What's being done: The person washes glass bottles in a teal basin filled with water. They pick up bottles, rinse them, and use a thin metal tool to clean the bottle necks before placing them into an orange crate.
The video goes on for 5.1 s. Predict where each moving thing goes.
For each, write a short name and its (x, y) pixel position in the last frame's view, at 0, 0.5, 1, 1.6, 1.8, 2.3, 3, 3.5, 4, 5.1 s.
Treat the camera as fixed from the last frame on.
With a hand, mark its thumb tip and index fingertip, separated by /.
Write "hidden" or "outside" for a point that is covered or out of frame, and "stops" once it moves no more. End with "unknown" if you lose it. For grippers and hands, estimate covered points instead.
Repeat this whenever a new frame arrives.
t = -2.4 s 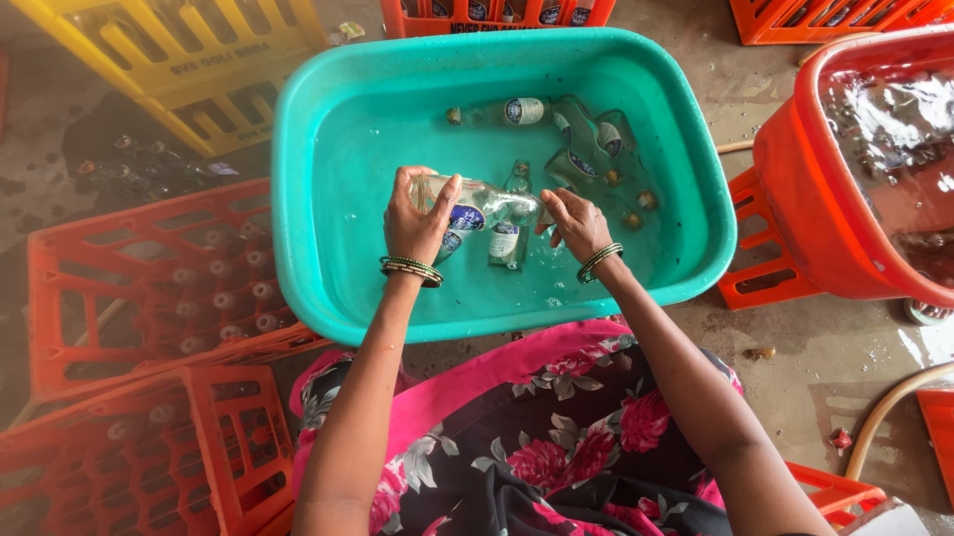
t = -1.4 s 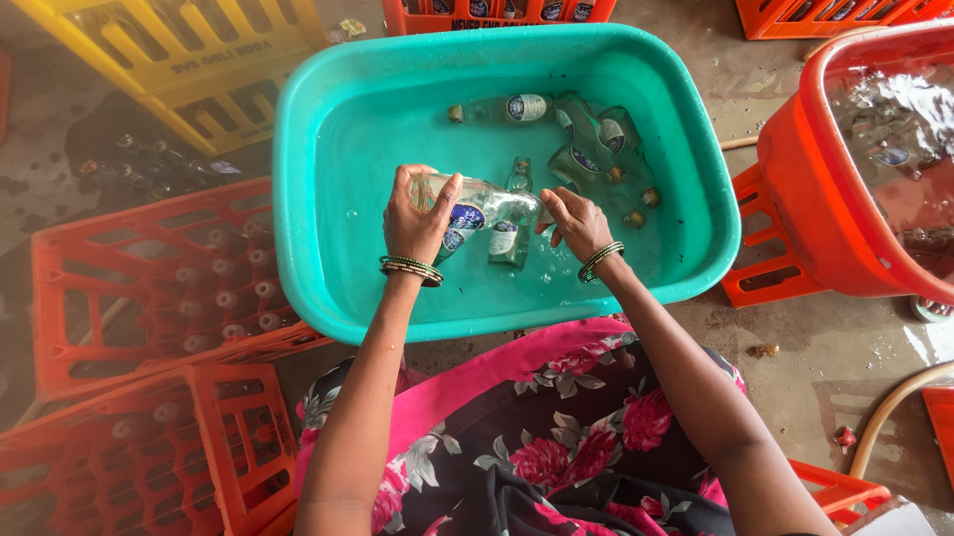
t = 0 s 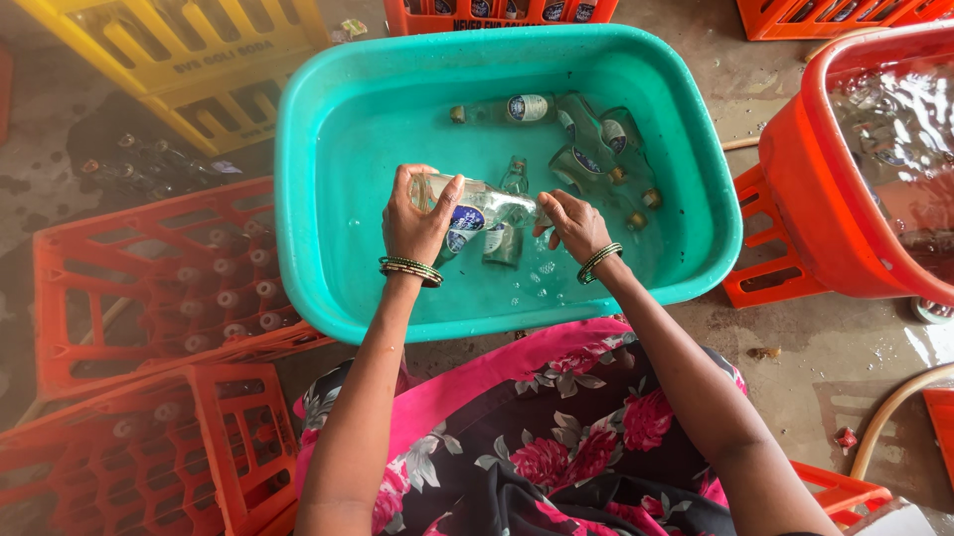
clear glass bottle with blue label: (474, 203) (473, 203) (471, 204) (471, 205) (470, 204) (470, 206) (470, 206) (470, 207) (468, 208) (493, 201)
left hand: (462, 178)/(433, 176) (461, 179)/(432, 177) (460, 180)/(430, 177) (460, 181)/(430, 178) (459, 181)/(429, 178) (459, 182)/(428, 179) (458, 182)/(428, 178) (458, 181)/(427, 178) (446, 180)/(417, 181) (498, 239)/(502, 192)
right hand: (541, 194)/(539, 214) (538, 195)/(537, 215) (537, 196)/(536, 216) (535, 198)/(534, 217) (535, 198)/(534, 217) (535, 199)/(532, 218) (534, 200)/(532, 219) (532, 200)/(530, 219) (580, 214)/(591, 221) (516, 133)/(546, 147)

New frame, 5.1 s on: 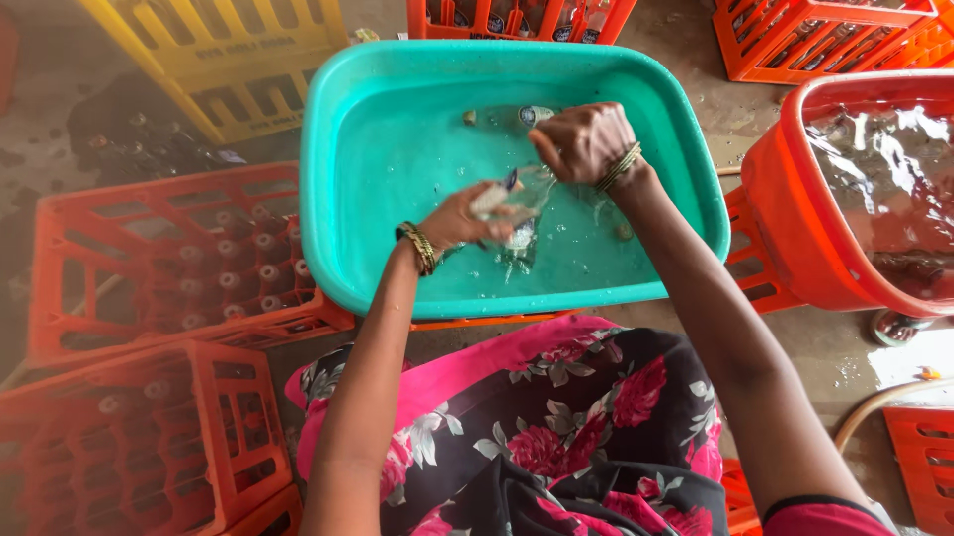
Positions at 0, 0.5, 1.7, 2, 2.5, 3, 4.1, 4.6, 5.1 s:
clear glass bottle with blue label: (504, 198) (516, 148) (501, 206) (494, 196) (511, 201) (505, 195) (520, 189) (529, 214) (558, 211)
left hand: (507, 233)/(512, 191) (508, 211)/(480, 161) (500, 195)/(481, 185) (473, 160)/(462, 173) (477, 159)/(463, 179) (486, 159)/(465, 163) (490, 168)/(476, 161) (475, 169)/(485, 208) (508, 182)/(509, 207)
right hand: (532, 135)/(556, 150) (505, 139)/(488, 131) (559, 226)/(554, 196) (555, 235)/(550, 202) (582, 218)/(563, 221) (573, 213)/(564, 194) (610, 185)/(581, 207) (600, 196)/(596, 200) (632, 179)/(618, 195)

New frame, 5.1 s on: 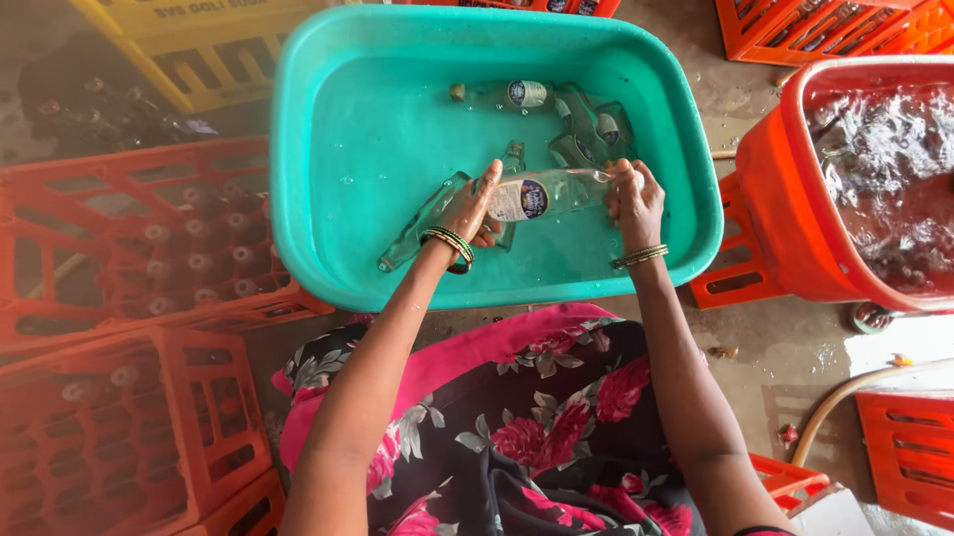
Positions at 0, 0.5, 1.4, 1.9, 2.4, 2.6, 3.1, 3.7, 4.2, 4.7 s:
clear glass bottle with blue label: (547, 194) (535, 156) (66, 180) hidden hidden hidden hidden hidden hidden hidden
glass bottle with gold foil top: (581, 155) (581, 155) (581, 155) (581, 155) (581, 155) (581, 155) (581, 169) (502, 173) (382, 158) (352, 209)
left hand: (495, 162)/(496, 188) (508, 180)/(493, 137) (110, 196)/(84, 200) (102, 269)/(60, 263) (148, 280)/(118, 268) (159, 285)/(132, 273) (146, 264)/(126, 241) (494, 207)/(475, 144) (402, 198)/(361, 154) (392, 232)/(343, 197)
right hand: (624, 162)/(610, 178) (607, 168)/(583, 185) (535, 204)/(524, 191) (534, 225)/(525, 211) (620, 171)/(619, 163) (647, 174)/(653, 168) (607, 205)/(627, 196) (529, 148)/(531, 132) (713, 219)/(762, 196) (502, 365)/(510, 342)

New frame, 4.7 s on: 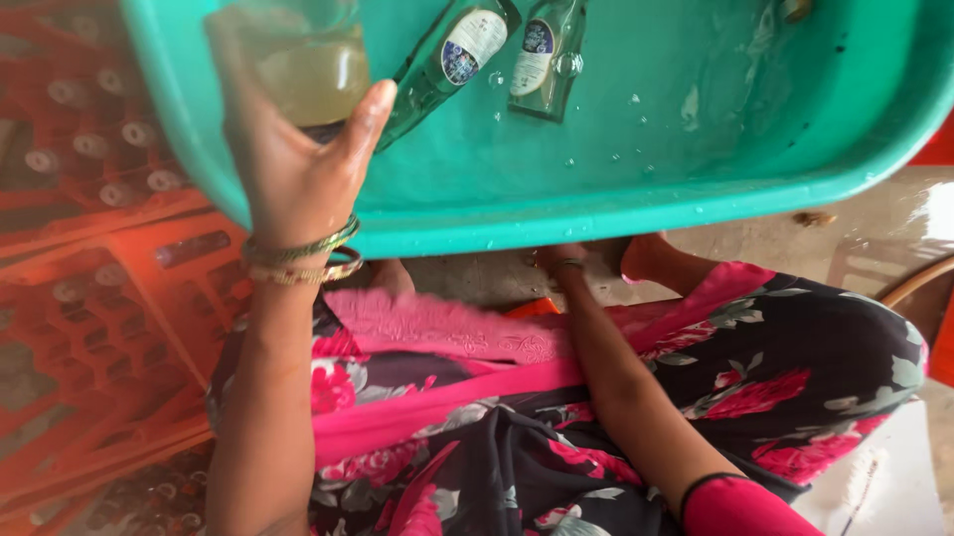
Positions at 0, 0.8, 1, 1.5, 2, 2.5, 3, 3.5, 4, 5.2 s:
glass bottle with gold foil top: (310, 60) (334, 59) (376, 7) (379, 43) (415, 20) outside outside outside outside outside
left hand: (382, 102)/(288, 37) (408, 93)/(324, 48) (448, 70)/(371, 15) (449, 81)/(392, 42) (491, 53)/(421, 2) outside (639, 13)/outside outside (654, 0)/outside outside
right hand: (542, 226)/(553, 197) (497, 251)/(491, 226) (496, 213)/(492, 187) (511, 227)/(510, 204) (513, 229)/(513, 207) (634, 242)/(629, 227) outside outside outside outside

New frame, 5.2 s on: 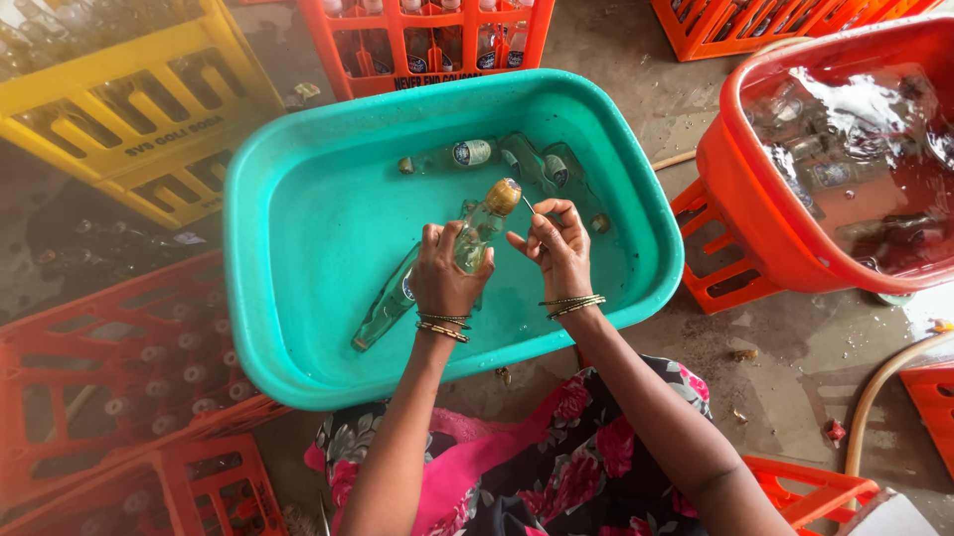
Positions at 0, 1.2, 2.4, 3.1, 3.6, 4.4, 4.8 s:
glass bottle with gold foil top: (480, 234) (467, 255) (474, 242) (460, 241) (471, 252) (454, 255) (456, 260)
thin metal tool with blue handle: (538, 217) (504, 248) (507, 239) (512, 216) (522, 220) (504, 235) (511, 233)
left hand: (489, 251)/(461, 227) (497, 249)/(476, 238) (503, 247)/(482, 235) (473, 240)/(459, 224) (482, 261)/(474, 234) (481, 266)/(468, 237) (470, 257)/(462, 241)
right hand: (539, 218)/(539, 213) (489, 250)/(494, 252) (505, 220)/(510, 221) (477, 224)/(478, 211) (499, 230)/(508, 228) (480, 240)/(474, 235) (485, 249)/(495, 247)

